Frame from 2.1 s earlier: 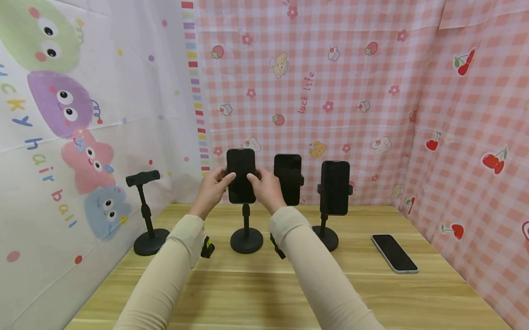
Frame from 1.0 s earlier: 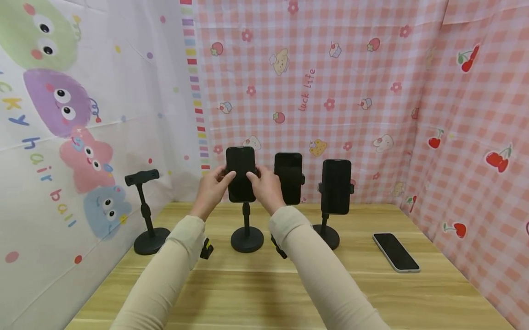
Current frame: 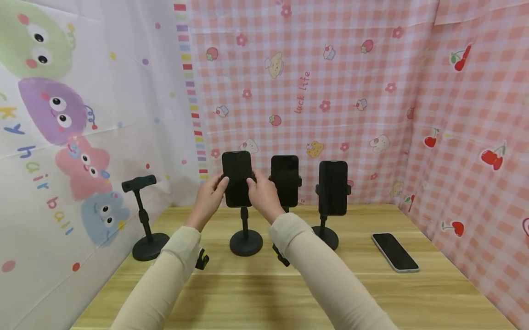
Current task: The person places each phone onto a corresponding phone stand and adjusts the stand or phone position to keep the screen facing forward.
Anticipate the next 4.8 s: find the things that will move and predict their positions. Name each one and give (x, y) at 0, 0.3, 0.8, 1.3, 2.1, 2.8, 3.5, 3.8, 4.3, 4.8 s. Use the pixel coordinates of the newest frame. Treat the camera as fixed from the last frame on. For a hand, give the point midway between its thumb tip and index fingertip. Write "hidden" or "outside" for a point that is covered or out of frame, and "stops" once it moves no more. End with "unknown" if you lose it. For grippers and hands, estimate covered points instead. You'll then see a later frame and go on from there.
left hand: (230, 174) (229, 174) (229, 177) (230, 190) (233, 207) (236, 233) (226, 253) (215, 252) (197, 246) (181, 244)
right hand: (249, 171) (249, 172) (249, 175) (245, 191) (248, 210) (269, 234) (301, 265) (310, 274) (314, 283) (317, 283)

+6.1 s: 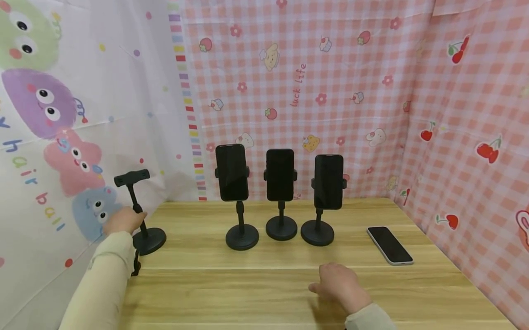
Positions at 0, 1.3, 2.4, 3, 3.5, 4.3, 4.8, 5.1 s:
black phone stand: (138, 213) (139, 213) (169, 215) (181, 218) (193, 222) (214, 229) (227, 234) (235, 234)
left hand: (144, 215) (141, 204) (170, 203) (182, 207) (194, 211) (215, 217) (227, 222) (237, 222)

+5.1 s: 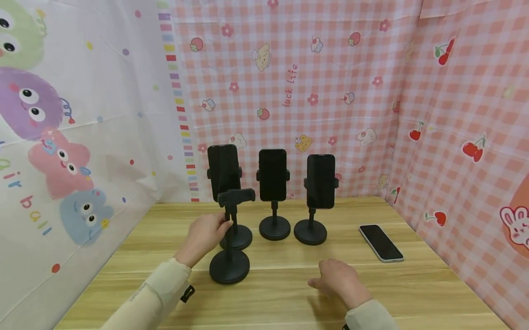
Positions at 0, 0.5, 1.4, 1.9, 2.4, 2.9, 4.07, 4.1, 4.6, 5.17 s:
black phone stand: (228, 235) (247, 235) (267, 229) stops
left hand: (230, 223) (247, 222) (268, 215) (272, 213) stops
right hand: (312, 272) (312, 272) (314, 273) (315, 272) (316, 272) (321, 269) (352, 246) (352, 245) (366, 240) (370, 244)

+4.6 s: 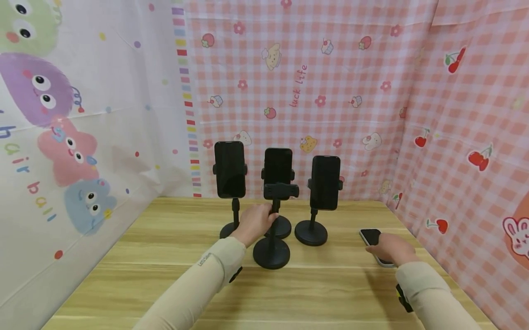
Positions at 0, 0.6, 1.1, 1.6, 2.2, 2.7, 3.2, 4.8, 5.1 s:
smartphone with light blue edges: (379, 246) (379, 246) (380, 246) (379, 246) (379, 246) (379, 248) (379, 249) hidden (368, 230)
right hand: (367, 243) (371, 247) (370, 253) stops

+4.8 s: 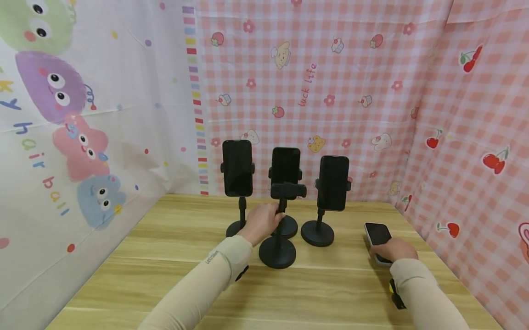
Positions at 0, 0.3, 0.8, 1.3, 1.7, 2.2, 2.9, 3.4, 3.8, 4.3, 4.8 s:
smartphone with light blue edges: hidden (376, 232) (369, 219) (369, 218) (363, 223) (358, 224) (351, 220) (345, 217) (336, 212) (324, 204) (311, 199)

